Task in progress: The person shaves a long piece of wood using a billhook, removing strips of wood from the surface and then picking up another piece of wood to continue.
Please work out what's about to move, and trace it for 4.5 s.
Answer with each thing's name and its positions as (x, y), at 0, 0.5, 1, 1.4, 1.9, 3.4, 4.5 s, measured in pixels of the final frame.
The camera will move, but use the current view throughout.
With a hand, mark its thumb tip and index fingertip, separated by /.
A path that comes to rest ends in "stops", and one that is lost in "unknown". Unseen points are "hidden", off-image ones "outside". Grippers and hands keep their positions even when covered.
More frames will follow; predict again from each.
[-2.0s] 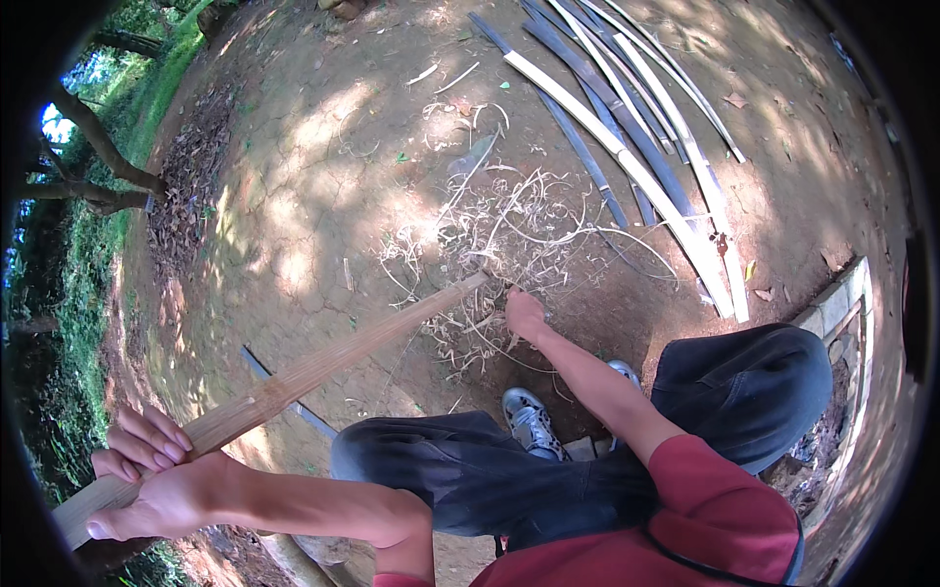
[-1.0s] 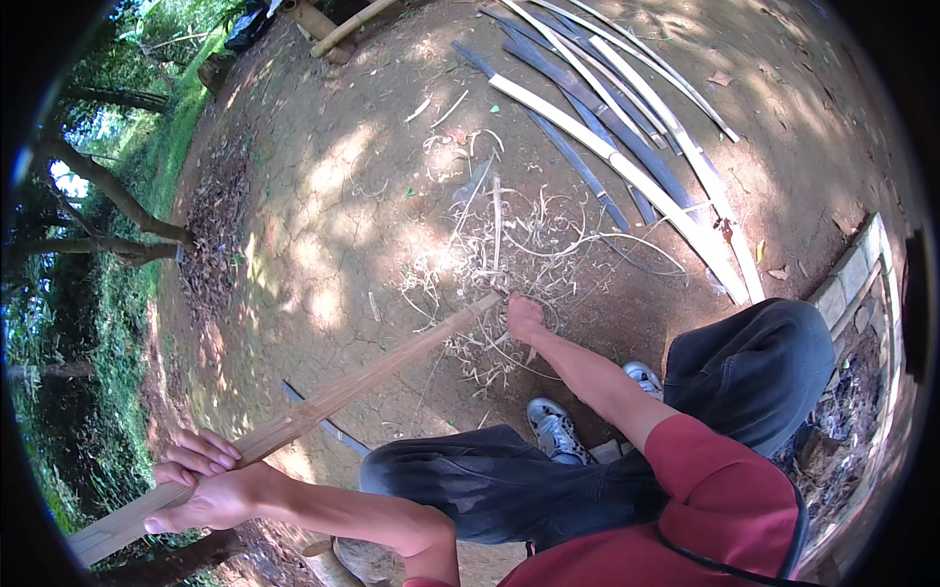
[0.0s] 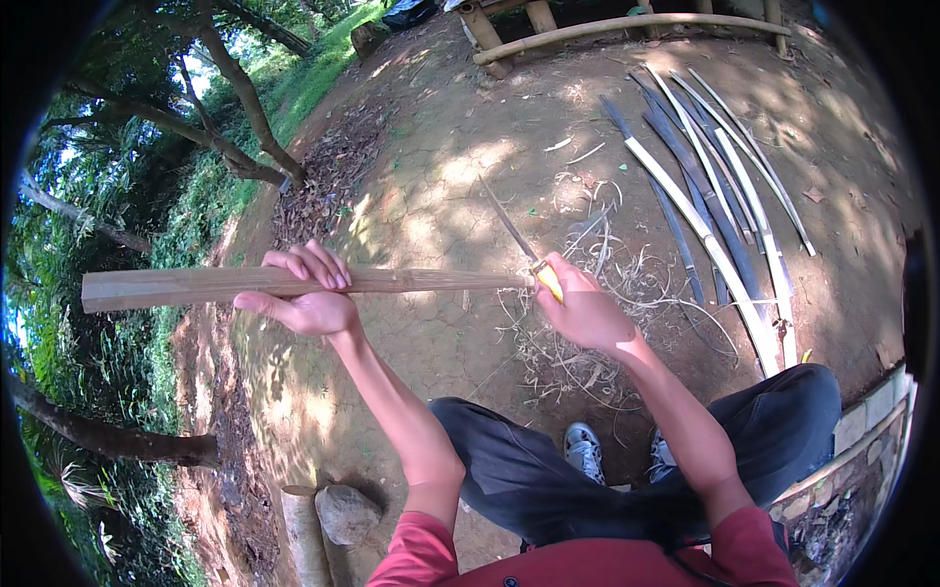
long pale bamboo slat: (360, 280) (338, 278) (411, 288) (420, 301) (421, 313) (426, 316) (400, 320)
billhook with yellow handle: (529, 252) (465, 299) (474, 307) (484, 302) (495, 312) (499, 312) (506, 314)
left hand: (236, 309)/(303, 275) (287, 312)/(351, 265) (292, 333)/(354, 284) (295, 361)/(355, 301) (293, 375)/(352, 311) (298, 386)/(353, 318) (279, 385)/(332, 327)
right hand: (541, 288)/(549, 274) (483, 335)/(494, 322) (493, 343)/(502, 331) (497, 337)/(506, 324) (510, 337)/(520, 324) (512, 344)/(521, 333) (518, 342)/(523, 330)

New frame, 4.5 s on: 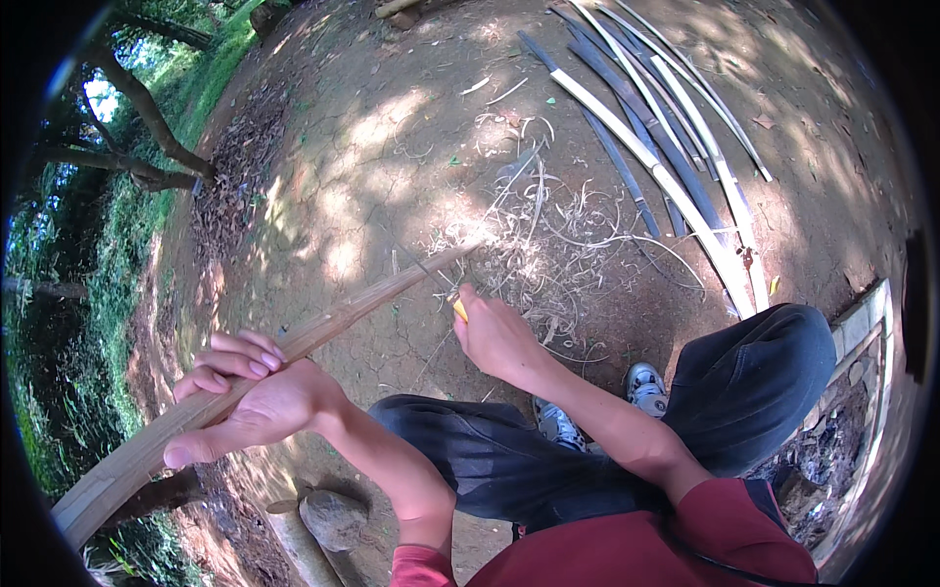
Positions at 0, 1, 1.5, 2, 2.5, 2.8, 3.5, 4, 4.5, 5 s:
long pale bamboo slat: (301, 340) (284, 347) (292, 360) (299, 353) (238, 359) (216, 391) (304, 333) (342, 325) (327, 316) (323, 308)
billhook with yellow handle: (444, 285) (415, 283) (380, 324) (389, 311) (450, 278) (419, 290) (449, 262) (458, 276) (434, 275) (439, 272)
left hand: (181, 472)/(220, 373) (190, 472)/(243, 377) (197, 470)/(255, 380) (195, 474)/(252, 383) (197, 444)/(248, 367) (202, 457)/(249, 373) (188, 455)/(241, 372) (195, 483)/(266, 384) (182, 461)/(244, 372) (176, 458)/(243, 367)
right hand: (464, 315)/(467, 299) (450, 331)/(456, 307) (434, 351)/(441, 328) (429, 356)/(436, 331) (462, 312)/(467, 297) (439, 339)/(445, 319) (468, 294)/(478, 282) (472, 308)/(478, 297) (457, 302)/(464, 289) (467, 297)/(474, 288)

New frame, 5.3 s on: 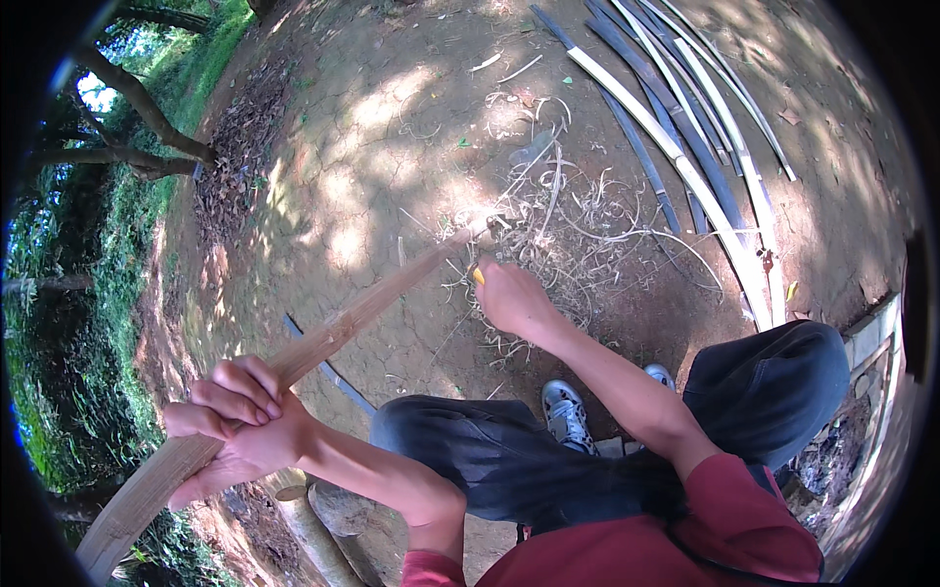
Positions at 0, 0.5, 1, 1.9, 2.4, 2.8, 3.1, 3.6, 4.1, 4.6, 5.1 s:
long pale bamboo slat: (301, 357) (302, 356) (302, 359) (303, 358) (300, 358) (153, 330) (166, 195) (481, 217) (546, 256) (394, 345) (363, 370)
billhook with yellow handle: (461, 263) (440, 274) (438, 273) (488, 248) (518, 247) (503, 121) outside (585, 6) (691, 69) (616, 211) (576, 248)
left hand: (179, 514)/(223, 440) (184, 520)/(232, 443) (181, 518)/(231, 441) (180, 513)/(230, 439) (179, 506)/(230, 430) (45, 370)/(123, 307) (86, 176)/(243, 207) (356, 241)/(449, 226) (479, 357)/(494, 335) (279, 386)/(305, 404) (266, 394)/(291, 411)
right hand: (480, 289)/(487, 281) (469, 297)/(475, 286) (464, 298)/(472, 286) (496, 272)/(501, 265) (517, 268)/(520, 264) (500, 178)/(507, 167) (403, 60)/(391, 48) (493, 91)/(516, 122) (614, 101)/(629, 131) (580, 227)/(584, 244) (572, 278)/(574, 280)

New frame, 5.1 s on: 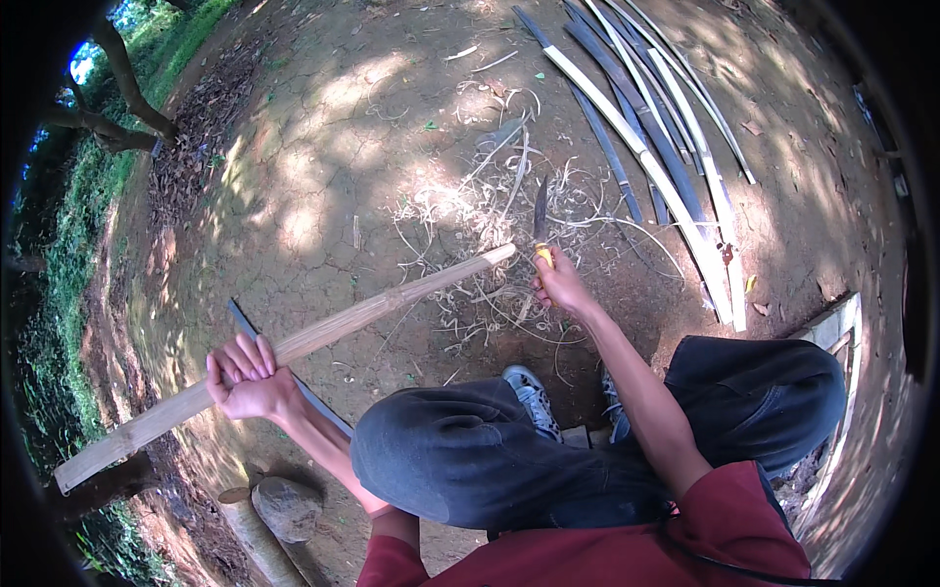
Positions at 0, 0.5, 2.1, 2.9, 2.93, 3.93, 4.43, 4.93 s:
long pale bamboo slat: (316, 335) (295, 339) (355, 315) (361, 315) (362, 318) (358, 313) (353, 309) (360, 303)
billhook with yellow handle: (540, 227) (487, 263) (476, 291) (454, 295) (445, 297) (475, 271) (482, 291) (492, 287)
left hand: (205, 357)/(232, 380) (178, 357)/(203, 387) (190, 329)/(220, 385) (201, 338)/(227, 394) (201, 339)/(227, 396) (194, 338)/(226, 390) (193, 320)/(218, 378) (199, 325)/(221, 379)
right hand: (536, 257)/(537, 260) (498, 289)/(506, 285) (484, 302)/(492, 298) (472, 313)/(477, 305) (472, 315)/(476, 308) (484, 299)/(491, 297) (489, 305)/(496, 302) (492, 308)/(498, 304)

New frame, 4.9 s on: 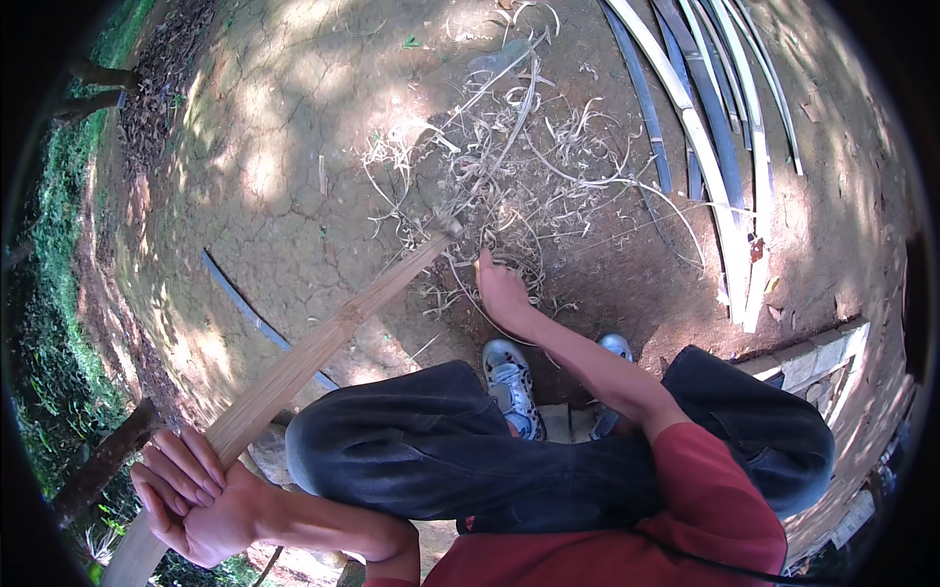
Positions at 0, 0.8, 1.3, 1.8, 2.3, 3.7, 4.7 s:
long pale bamboo slat: (286, 376) (277, 386) (284, 379) (284, 384) (282, 392) (269, 396) (273, 406)
billhook with yellow handle: (473, 252) (450, 246) (471, 248) (470, 254) (440, 263) (473, 245) (462, 245)
left hand: (143, 493)/(181, 515) (148, 494)/(184, 519) (151, 496)/(185, 518) (154, 498)/(186, 519) (155, 499)/(186, 514) (159, 487)/(184, 502) (162, 503)/(191, 514)

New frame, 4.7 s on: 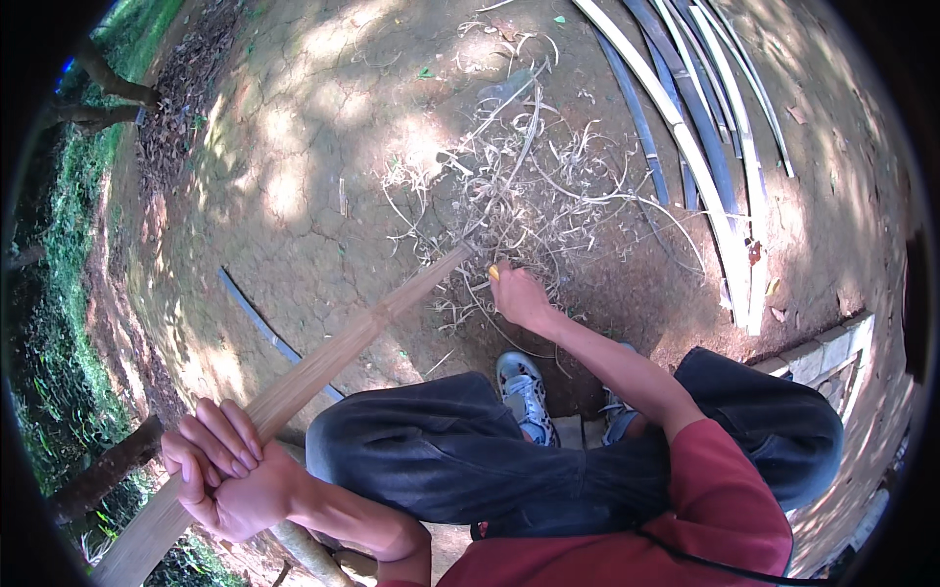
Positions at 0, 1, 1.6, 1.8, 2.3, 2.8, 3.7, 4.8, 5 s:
long pale bamboo slat: (311, 373) (300, 401) (297, 418) (310, 427) (324, 435) (326, 439) (311, 412) (307, 381) (314, 377)
billhook with yellow handle: (485, 258) (422, 294) (417, 327) (445, 310) (455, 302) (453, 293) (432, 295) (434, 282) (482, 280)
left hand: (177, 458)/(206, 478) (195, 471)/(222, 485) (209, 449)/(235, 468) (219, 463)/(243, 478) (249, 506)/(263, 504) (265, 513)/(276, 509) (233, 488)/(251, 496) (206, 459)/(229, 477) (207, 460)/(230, 480)
right hand: (496, 278)/(507, 275) (451, 325)/(460, 309) (441, 366)/(453, 348) (466, 348)/(479, 336) (465, 328)/(476, 316) (464, 318)/(475, 310) (454, 320)/(466, 311) (462, 306)/(468, 295) (494, 293)/(499, 290)

